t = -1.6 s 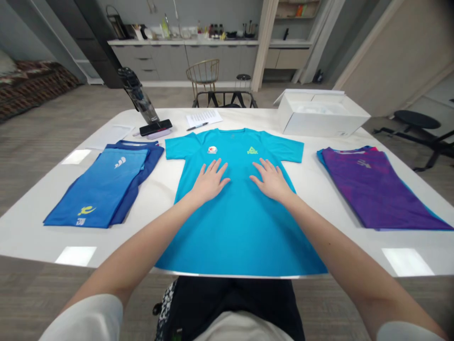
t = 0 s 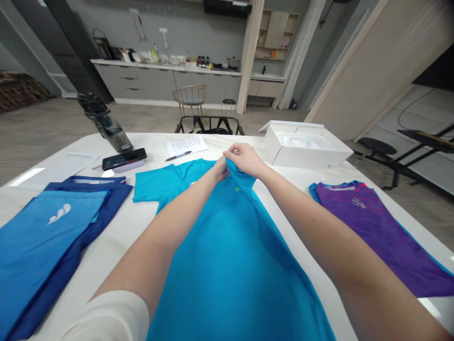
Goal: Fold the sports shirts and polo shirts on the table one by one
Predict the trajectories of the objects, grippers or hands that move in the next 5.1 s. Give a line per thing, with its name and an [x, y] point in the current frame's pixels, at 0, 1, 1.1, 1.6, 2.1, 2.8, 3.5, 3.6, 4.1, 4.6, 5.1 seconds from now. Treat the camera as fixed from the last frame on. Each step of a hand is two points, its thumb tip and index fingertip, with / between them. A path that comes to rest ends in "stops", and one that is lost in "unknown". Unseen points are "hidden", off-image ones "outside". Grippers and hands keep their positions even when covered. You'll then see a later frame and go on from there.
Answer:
turquoise sports T-shirt: [226, 223] [208, 225] [207, 223] [207, 227] [205, 224] [209, 228] [209, 244] [210, 249] [207, 247] [202, 259] [200, 254]
left hand: [236, 153]/[239, 157] [208, 163]/[208, 164] [204, 162]/[203, 164] [197, 166]/[198, 166] [196, 170]/[198, 167] [204, 176]/[201, 167] [221, 224]/[226, 208] [223, 232]/[231, 219] [239, 254]/[242, 247] [232, 255]/[237, 248] [221, 304]/[233, 297]
right hand: [222, 151]/[226, 157] [236, 156]/[236, 156] [234, 156]/[234, 156] [232, 159]/[233, 161] [226, 163]/[230, 159] [225, 173]/[229, 164] [236, 222]/[234, 208] [241, 231]/[238, 218] [254, 296]/[263, 289] [242, 307]/[252, 321] [242, 330]/[248, 324]

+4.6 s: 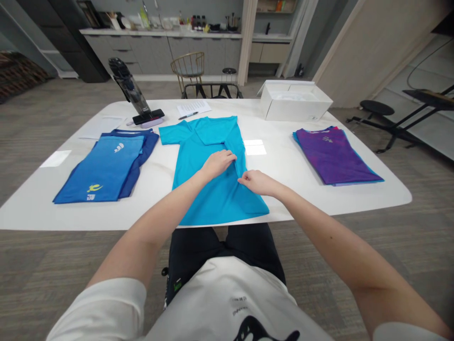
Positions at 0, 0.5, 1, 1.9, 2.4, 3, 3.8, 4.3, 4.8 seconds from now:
turquoise sports T-shirt: [214, 166] [212, 165] [210, 166] [211, 167] [211, 168] [211, 162] [208, 156] [214, 159] [214, 160]
left hand: [232, 162]/[236, 161] [227, 184]/[234, 184] [239, 207]/[241, 204] [229, 213]/[234, 215] [234, 209]/[235, 201] [174, 129]/[178, 129] [173, 119]/[174, 122] [205, 116]/[200, 116] [198, 124]/[204, 119]
right hand: [238, 180]/[244, 187] [238, 192]/[242, 192] [256, 220]/[252, 208] [254, 224]/[253, 222] [240, 201]/[243, 200] [199, 130]/[199, 132] [193, 116]/[192, 117] [205, 112]/[207, 126] [212, 129]/[215, 128]

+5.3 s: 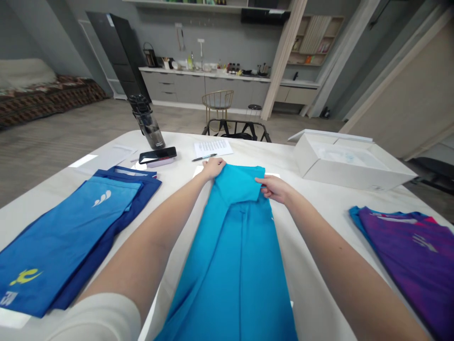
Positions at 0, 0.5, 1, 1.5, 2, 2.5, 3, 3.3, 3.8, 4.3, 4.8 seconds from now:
turquoise sports T-shirt: [233, 230] [236, 228] [238, 239] [237, 273] [236, 297] [240, 331] [245, 328] [243, 317] [245, 315] [246, 299] [248, 292]
left hand: [224, 162]/[224, 167] [232, 161]/[230, 164] [234, 185]/[238, 180] [224, 246]/[222, 242] [197, 308]/[194, 294] outside outside outside outside outside outside
right hand: [252, 180]/[261, 180] [260, 181]/[261, 183] [264, 185]/[267, 180] [232, 242]/[229, 239] [211, 290]/[204, 279] [231, 299]/[225, 291] [238, 326]/[233, 318] outside/[226, 329] outside outside outside

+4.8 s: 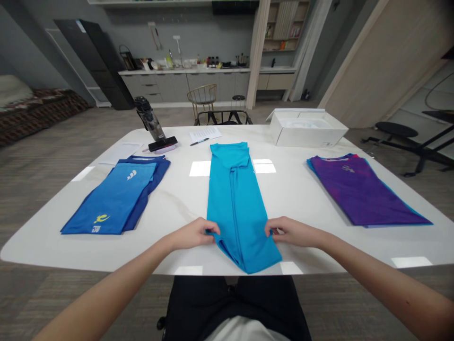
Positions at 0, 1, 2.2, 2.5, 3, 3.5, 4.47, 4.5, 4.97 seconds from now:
turquoise sports T-shirt: [236, 196] [234, 167] [232, 161] [231, 162] [231, 162] [231, 162] [232, 162] [232, 163] [237, 199]
left hand: [220, 241]/[220, 241] [217, 149]/[218, 149] [222, 143]/[223, 137] [229, 151]/[228, 147] [230, 158]/[230, 154] [229, 169]/[229, 163] [210, 183]/[215, 183] [209, 183]/[215, 183] [216, 229]/[217, 232]
right hand: [270, 238]/[268, 240] [251, 151]/[253, 153] [241, 143]/[243, 137] [230, 149]/[231, 146] [233, 157]/[231, 153] [238, 169]/[237, 162] [256, 181]/[254, 181] [256, 181]/[254, 182] [268, 227]/[268, 232]

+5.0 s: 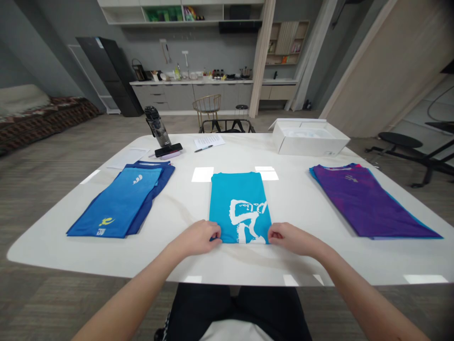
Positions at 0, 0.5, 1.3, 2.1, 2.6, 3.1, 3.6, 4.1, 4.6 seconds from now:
turquoise sports T-shirt: [239, 206] [241, 207] [241, 202] outside [432, 244] [351, 200] [354, 200] [364, 200] [364, 200]
left hand: [218, 236]/[219, 238] [222, 181]/[219, 172] [225, 169]/[226, 170] outside [399, 202]/[387, 199] [324, 173]/[320, 170] [359, 188]/[353, 181] [377, 218]/[370, 203] [334, 234]/[336, 222]
right hand: [270, 235]/[270, 241] [254, 181]/[257, 171] [262, 177]/[263, 174] outside outside [366, 172]/[364, 164] [366, 173]/[362, 168] [371, 202]/[361, 193] [368, 214]/[362, 202]

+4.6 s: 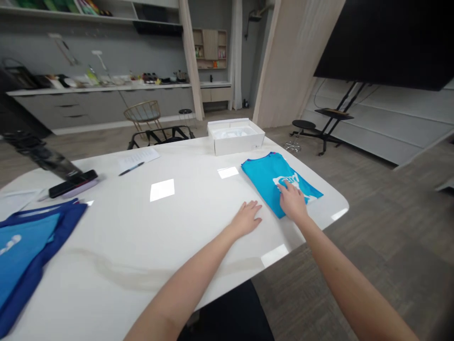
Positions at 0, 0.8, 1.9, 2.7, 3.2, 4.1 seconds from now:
blue gradient sports shirt with yellow logo: [18, 251] outside outside [140, 206] [136, 208] [119, 235]
left hand: [260, 219]/[262, 207] [8, 268]/[24, 257] [34, 245]/[35, 238] [180, 209]/[180, 198] [156, 202]/[160, 201] [143, 199]/[146, 191]
right hand: [280, 193]/[276, 184] [53, 249]/[54, 248] [64, 217]/[70, 218] [205, 181]/[208, 184] [210, 178]/[214, 181] [185, 196]/[188, 190]

